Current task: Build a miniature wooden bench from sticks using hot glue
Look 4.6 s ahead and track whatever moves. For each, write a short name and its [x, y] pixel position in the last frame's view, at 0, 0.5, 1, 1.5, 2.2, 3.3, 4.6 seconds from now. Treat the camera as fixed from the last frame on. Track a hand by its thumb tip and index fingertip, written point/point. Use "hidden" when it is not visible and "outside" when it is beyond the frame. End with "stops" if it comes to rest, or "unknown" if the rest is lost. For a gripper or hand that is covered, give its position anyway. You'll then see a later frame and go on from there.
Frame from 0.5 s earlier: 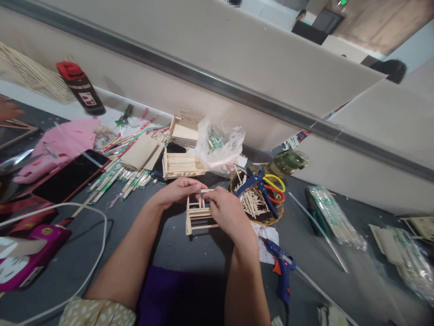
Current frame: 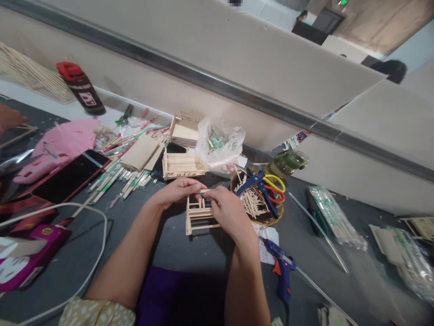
unfinished miniature stick bench: [203, 215] [209, 212] [209, 213] [205, 207] [210, 200] stops
right hand: [214, 199]/[203, 200] [242, 195]/[233, 193] [232, 195]/[225, 191] [231, 195]/[227, 196] [236, 213]/[235, 213] [273, 198]/[264, 196] [199, 156]/[194, 152]

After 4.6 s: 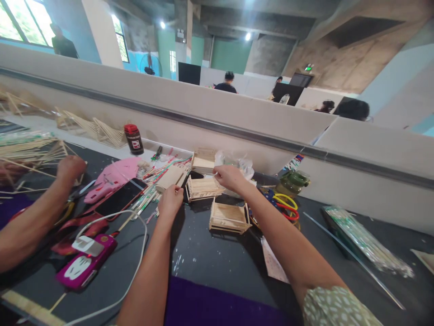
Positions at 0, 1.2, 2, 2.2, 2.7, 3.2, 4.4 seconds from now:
finished miniature stick bench: [205, 187] [209, 183] [218, 175] [220, 177] [223, 177] [228, 178] [228, 178]
black smartphone with timer screen: [195, 175] hidden [178, 177] [174, 168] [179, 169] [202, 167] [252, 195]
left hand: [182, 189]/[181, 192] [193, 192]/[188, 197] [170, 181]/[166, 183] [166, 177]/[160, 182] [169, 176]/[160, 184] [193, 178]/[187, 179] [244, 216]/[245, 208]
right hand: [219, 175]/[215, 174] [224, 180]/[221, 176] [229, 173]/[228, 173] [230, 170]/[231, 167] unknown

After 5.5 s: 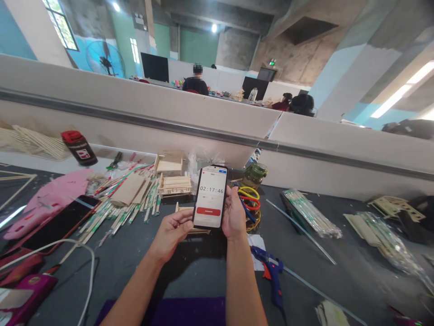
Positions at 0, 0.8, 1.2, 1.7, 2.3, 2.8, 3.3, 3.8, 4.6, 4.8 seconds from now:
black smartphone with timer screen: [210, 197] [173, 184] [162, 185] [167, 182] [177, 188] [178, 178] [169, 156] [172, 150] stops
left hand: [195, 224]/[199, 210] [159, 208]/[158, 199] [151, 206]/[150, 200] [155, 207]/[155, 199] [165, 212]/[167, 202] [164, 205]/[168, 197] [148, 197]/[155, 195] [149, 196]/[158, 195] stops
right hand: [234, 185]/[218, 182] [233, 186]/[219, 186] [238, 186]/[224, 187] [216, 192]/[211, 192] [193, 189]/[190, 190] [190, 177]/[190, 181] [178, 156]/[176, 158] [178, 150]/[178, 153] stops

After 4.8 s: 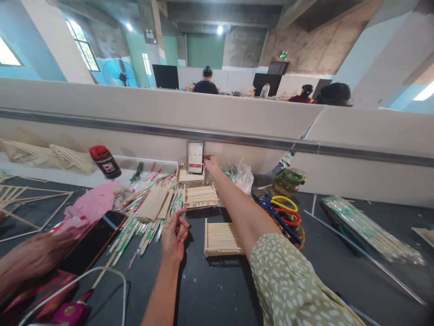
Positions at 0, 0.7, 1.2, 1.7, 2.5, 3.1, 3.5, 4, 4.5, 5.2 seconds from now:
short wooden stick piece: hidden hidden [230, 241] [245, 247] [247, 242] [255, 253] [264, 306] [242, 278] hidden hidden
left hand: [177, 213]/[186, 210] [176, 216]/[184, 213] [216, 222]/[225, 219] [231, 230]/[241, 216] [227, 226]/[239, 211] [238, 234]/[247, 219] [258, 279]/[260, 272] [246, 285]/[243, 275] [241, 280]/[238, 279] [247, 290]/[237, 280]
right hand: [203, 158]/[201, 157] [244, 206]/[235, 199] [286, 245]/[273, 234] [292, 239]/[278, 230] [289, 233]/[281, 231] [265, 242]/[261, 245] [282, 265]/[279, 268] [248, 286]/[242, 285] [245, 284]/[240, 283] [248, 287]/[241, 277]

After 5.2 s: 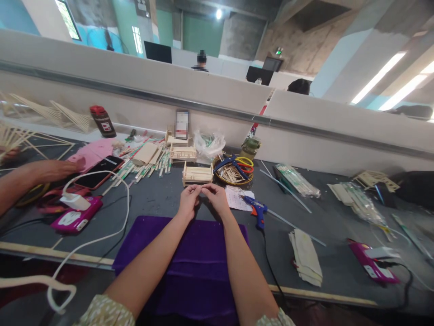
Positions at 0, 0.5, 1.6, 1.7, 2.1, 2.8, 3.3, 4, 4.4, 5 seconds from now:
blue hot glue gun: [258, 210] [258, 210] [258, 210] [258, 210] [258, 210] [258, 210] [258, 210] [258, 210] [257, 207] [266, 200]
left hand: [203, 187]/[200, 189] [202, 185]/[197, 185] [206, 180]/[201, 182] [205, 180]/[201, 183] [202, 181]/[200, 179] [206, 185]/[202, 182] [207, 184]/[201, 181] [208, 185]/[204, 180] stops
right hand: [205, 189]/[203, 188] [212, 182]/[213, 176] [205, 183]/[204, 183] [209, 179]/[209, 180] [216, 162]/[215, 160] [207, 187]/[207, 179] [216, 182]/[216, 180] [216, 182]/[215, 177] [257, 206]/[260, 213] [260, 206]/[266, 206]

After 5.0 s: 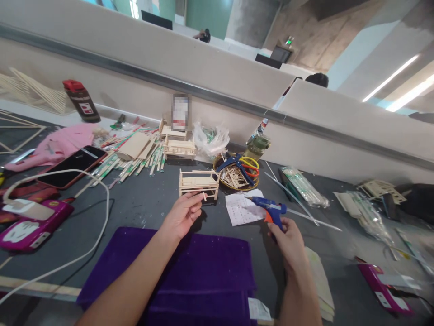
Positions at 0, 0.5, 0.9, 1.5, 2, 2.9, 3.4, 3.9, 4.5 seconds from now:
blue hot glue gun: [273, 211] [254, 196] [237, 197] [219, 192] [228, 195] [220, 201] stops
right hand: [268, 221]/[275, 220] [251, 207]/[247, 202] [219, 204]/[221, 199] [203, 197]/[206, 199] [213, 198]/[213, 200] [212, 206]/[214, 208] [212, 204]/[215, 203] [212, 204]/[215, 203] [213, 204]/[215, 208]

